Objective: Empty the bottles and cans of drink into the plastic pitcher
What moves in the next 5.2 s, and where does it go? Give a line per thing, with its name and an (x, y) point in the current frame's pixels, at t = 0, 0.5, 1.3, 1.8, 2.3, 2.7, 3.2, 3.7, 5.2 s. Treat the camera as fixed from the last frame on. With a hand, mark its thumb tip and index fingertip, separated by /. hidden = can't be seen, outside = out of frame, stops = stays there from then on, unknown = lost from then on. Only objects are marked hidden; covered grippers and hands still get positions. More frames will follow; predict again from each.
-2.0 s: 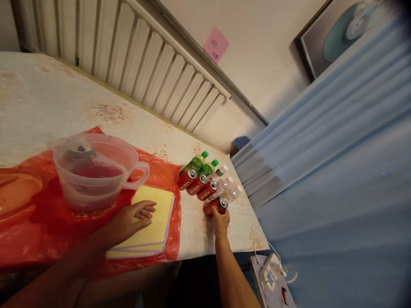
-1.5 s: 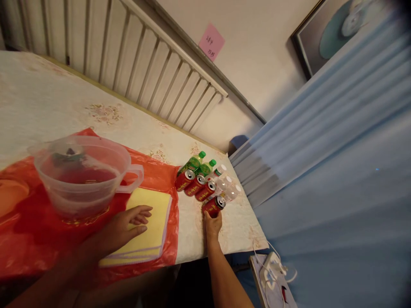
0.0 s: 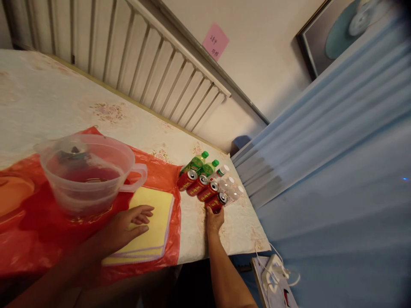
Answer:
red drink can with dark top: (216, 202) (216, 202) hidden hidden hidden (208, 212) stops
green drink can: (73, 158) (73, 158) (73, 158) (71, 161) (131, 170) (170, 175) (150, 218) (147, 223) (129, 199)
clear plastic pitcher: (88, 177) (88, 177) (88, 177) (88, 177) (88, 177) (88, 177) (88, 177) (87, 183) (159, 200)
left hand: (148, 224)/(153, 210) (148, 224)/(153, 210) (133, 244)/(142, 231) (132, 251)/(143, 232) (134, 249)/(145, 232) (142, 237)/(148, 203) (135, 246)/(145, 211) (124, 256)/(137, 216) (107, 226)/(117, 196)
right hand: (209, 205)/(216, 204) (209, 205)/(216, 204) (163, 159)/(165, 154) (65, 157)/(52, 142) unknown

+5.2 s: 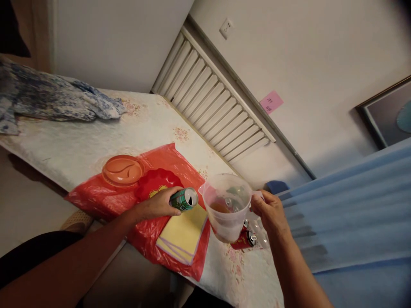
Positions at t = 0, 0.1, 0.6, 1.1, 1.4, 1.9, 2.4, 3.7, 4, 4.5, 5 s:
right hand: (250, 194)/(255, 206) (249, 196)/(255, 207) (243, 197)/(251, 208) (240, 197)/(247, 206) (238, 195)/(248, 205) (236, 194)/(247, 203) (234, 194)/(247, 202) stops

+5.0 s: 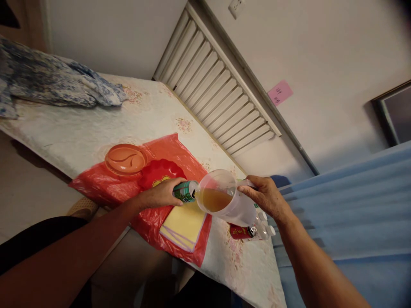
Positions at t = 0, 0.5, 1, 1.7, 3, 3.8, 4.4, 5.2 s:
green drink can: (186, 192) (185, 192) (185, 191) (185, 191) (184, 191) (183, 195) (188, 221) (192, 223)
clear plastic pitcher: (224, 198) (224, 197) (227, 196) (231, 197) (230, 196) (227, 188) (199, 163) (185, 172)
left hand: (181, 203)/(190, 185) (182, 203)/(189, 186) (182, 203)/(189, 185) (182, 202)/(187, 185) (181, 203)/(187, 185) (179, 207)/(186, 187) (179, 238)/(192, 210) (192, 244)/(196, 213)
right hand: (236, 186)/(249, 195) (236, 186)/(249, 195) (236, 186)/(247, 194) (236, 185)/(249, 194) (234, 185)/(247, 194) (249, 176)/(253, 188) (229, 161)/(226, 172) (218, 211)/(215, 204)

